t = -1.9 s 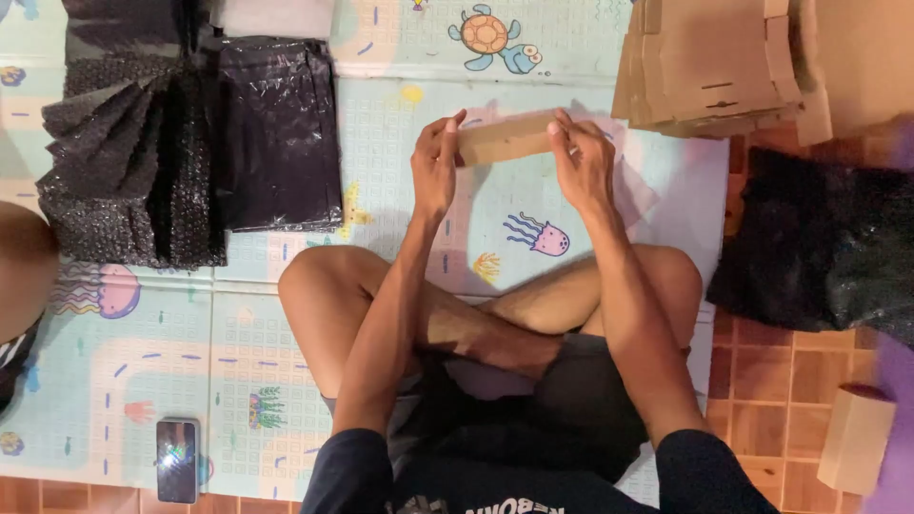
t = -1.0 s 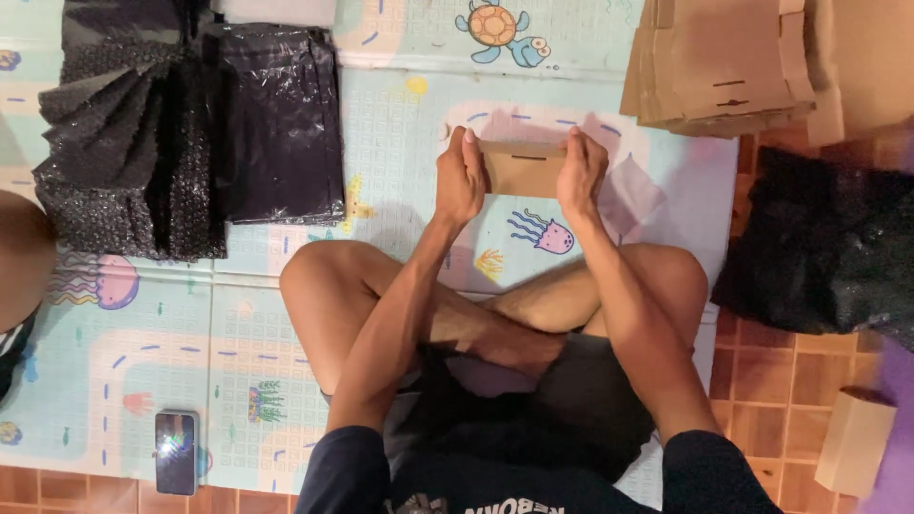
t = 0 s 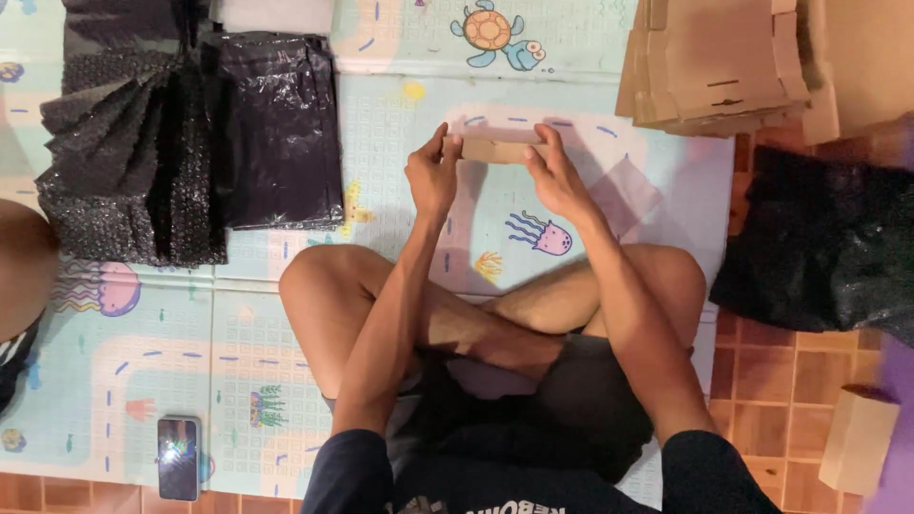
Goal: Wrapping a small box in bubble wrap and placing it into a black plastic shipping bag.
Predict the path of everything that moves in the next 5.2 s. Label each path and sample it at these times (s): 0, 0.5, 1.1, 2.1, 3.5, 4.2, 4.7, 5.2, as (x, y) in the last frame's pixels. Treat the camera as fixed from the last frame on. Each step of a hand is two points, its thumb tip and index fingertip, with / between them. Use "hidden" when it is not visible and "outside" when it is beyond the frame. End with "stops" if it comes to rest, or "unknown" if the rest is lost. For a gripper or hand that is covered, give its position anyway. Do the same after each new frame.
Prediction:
left hand: (456, 137)/(445, 126) (469, 157)/(469, 152) (463, 160)/(447, 152) (458, 159)/(454, 147) (465, 165)/(451, 144) (464, 157)/(447, 138) (453, 168)/(443, 151) (448, 161)/(435, 157)
right hand: (528, 148)/(539, 128) (528, 163)/(533, 147) (546, 161)/(547, 138) (542, 154)/(552, 142) (532, 167)/(549, 154) (539, 149)/(548, 148) (537, 156)/(544, 158) (523, 158)/(533, 161)

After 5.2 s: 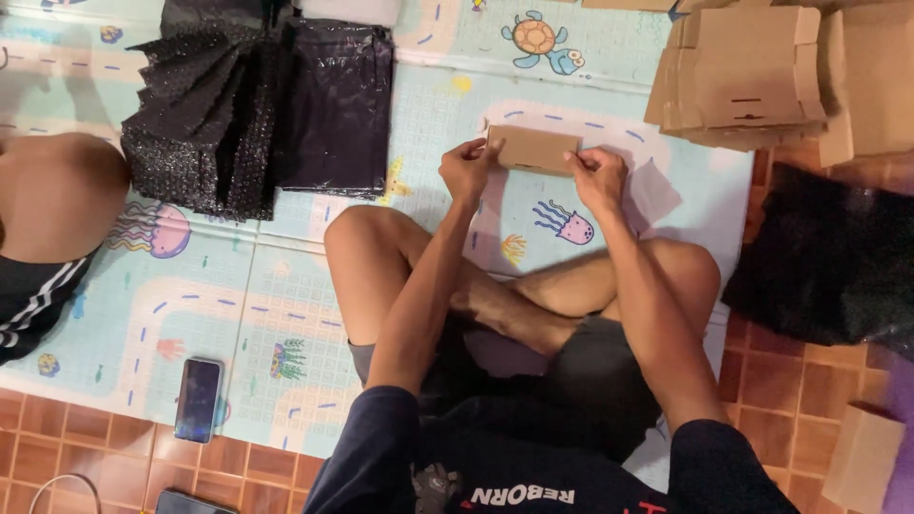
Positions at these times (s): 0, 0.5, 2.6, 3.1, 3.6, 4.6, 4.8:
black bubble wrap sheet: hidden hidden hidden hidden (268, 170) (513, 207) (522, 220)
right hand: (566, 154)/(575, 158) (569, 153)/(572, 156) (313, 211)/(312, 200) (329, 218)/(323, 201) (434, 197)/(391, 173) (530, 229)/(559, 244) (537, 243)/(562, 260)

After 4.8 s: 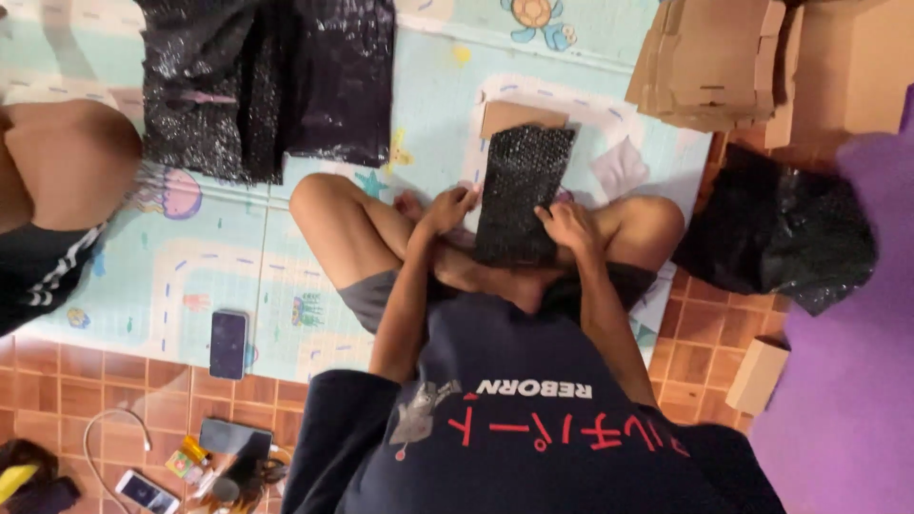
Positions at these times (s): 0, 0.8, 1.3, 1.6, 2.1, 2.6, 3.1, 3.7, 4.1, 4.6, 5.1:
small brown cardboard box: (523, 117) (523, 117) (556, 104) (563, 111) (515, 156) (515, 157) (514, 160) stops
black bubble wrap sheet: (523, 194) (513, 193) (510, 194) (510, 185) (507, 191) (507, 191) (507, 191) (504, 196) stops
left hand: (485, 196)/(476, 212) (495, 218)/(491, 173) (493, 192)/(483, 160) (501, 191)/(484, 144) (492, 160)/(478, 139) (489, 161)/(476, 143) (492, 148)/(470, 131) (499, 144)/(495, 125) (495, 151)/(500, 129) (502, 160)/(508, 143) (489, 179)/(502, 148)
right hand: (534, 215)/(555, 229) (577, 167)/(576, 149) (575, 133)/(590, 95) (580, 145)/(597, 103) (537, 175)/(543, 133) (555, 139)/(550, 122) (549, 141)/(548, 133) (545, 145)/(545, 138) (546, 143)/(549, 131) (553, 145)/(540, 138) (544, 168)/(529, 135)

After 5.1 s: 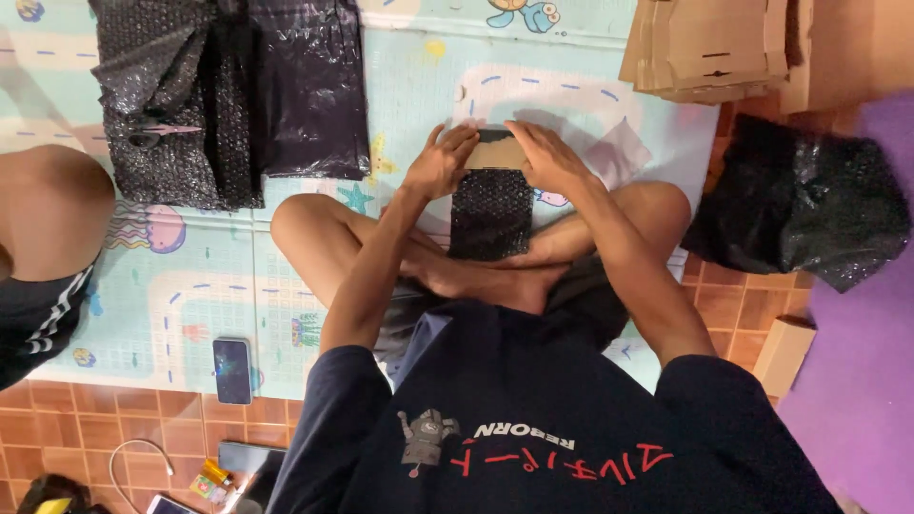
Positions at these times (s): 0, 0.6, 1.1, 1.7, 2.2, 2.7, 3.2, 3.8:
small brown cardboard box: (498, 153) (497, 152) (501, 101) (502, 92) stops
black bubble wrap sheet: (491, 197) (491, 198) (497, 151) (495, 142) stops
left hand: (470, 172)/(480, 136) (474, 171)/(489, 133) (461, 113)/(491, 79) (475, 96)/(490, 67) (473, 97)/(490, 68) (497, 91)/(488, 66) (469, 66)/(451, 66) (467, 68)/(451, 67)
right hand: (527, 157)/(506, 123) (510, 168)/(507, 127) (517, 117)/(514, 77) (512, 109)/(518, 72) (558, 76)/(562, 74) (532, 62)/(546, 82) (534, 66)/(546, 76) (536, 71)/(544, 79)

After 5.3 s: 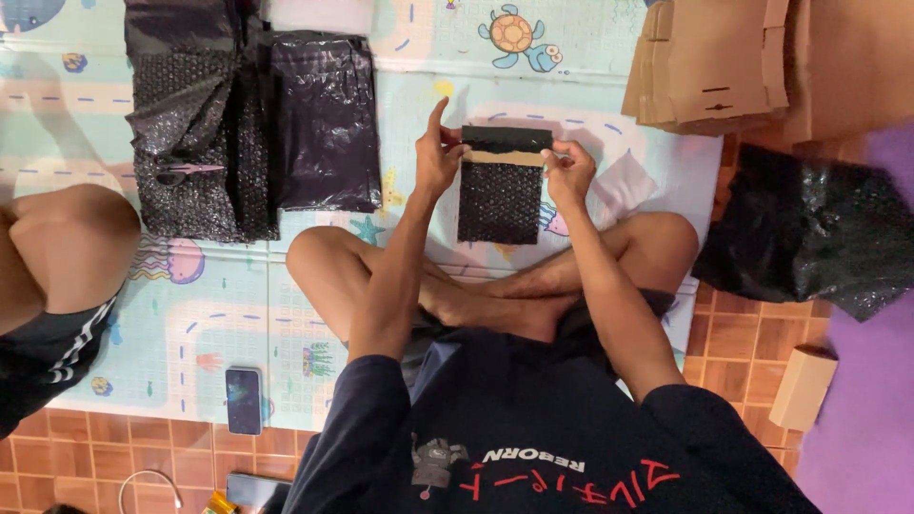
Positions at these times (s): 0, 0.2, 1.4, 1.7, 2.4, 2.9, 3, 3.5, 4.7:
small brown cardboard box: (506, 151) (504, 156) (500, 165) (499, 170) (500, 175) (504, 181) (504, 179) (505, 179) (504, 170)
left hand: (464, 146)/(445, 102) (463, 156)/(462, 124) (459, 173)/(460, 169) (465, 177)/(460, 180) (477, 192)/(467, 186) (480, 184)/(458, 172) (478, 184)/(461, 174) (469, 176)/(462, 171) (461, 174)/(459, 170)
right hand: (546, 149)/(552, 141) (541, 160)/(550, 153) (537, 184)/(539, 168) (533, 189)/(539, 182) (527, 196)/(536, 188) (527, 192)/(548, 179) (529, 191)/(548, 182) (538, 185)/(547, 181) (537, 184)/(547, 176)

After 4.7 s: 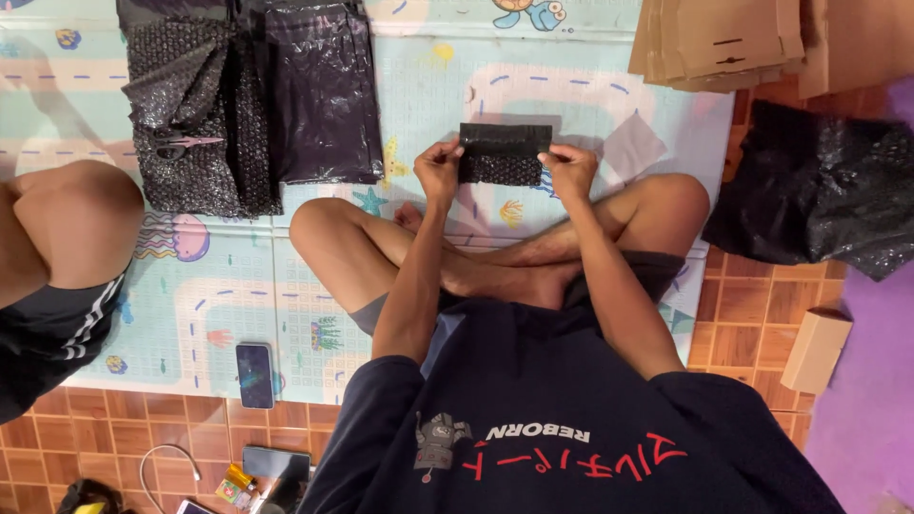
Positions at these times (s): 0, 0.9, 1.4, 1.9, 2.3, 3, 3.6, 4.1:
small brown cardboard box: (506, 140) (508, 147) (502, 156) (507, 160) (503, 167) (503, 175) (496, 172) (491, 174)
black bubble wrap sheet: (504, 154) (506, 160) (502, 163) (507, 164) (503, 167) (503, 175) (496, 172) (491, 174)
left hand: (462, 145)/(460, 141) (468, 135)/(448, 128) (465, 158)/(453, 135) (471, 141)/(446, 142) (464, 156)/(442, 147) (462, 166)/(454, 161) (467, 176)/(485, 150) (482, 190)/(484, 149)
right hand: (539, 153)/(550, 145) (548, 139)/(552, 157) (537, 156)/(546, 156) (544, 156)/(547, 165) (543, 157)/(546, 163) (542, 166)/(551, 161) (534, 179)/(494, 167) (512, 197)/(493, 171)

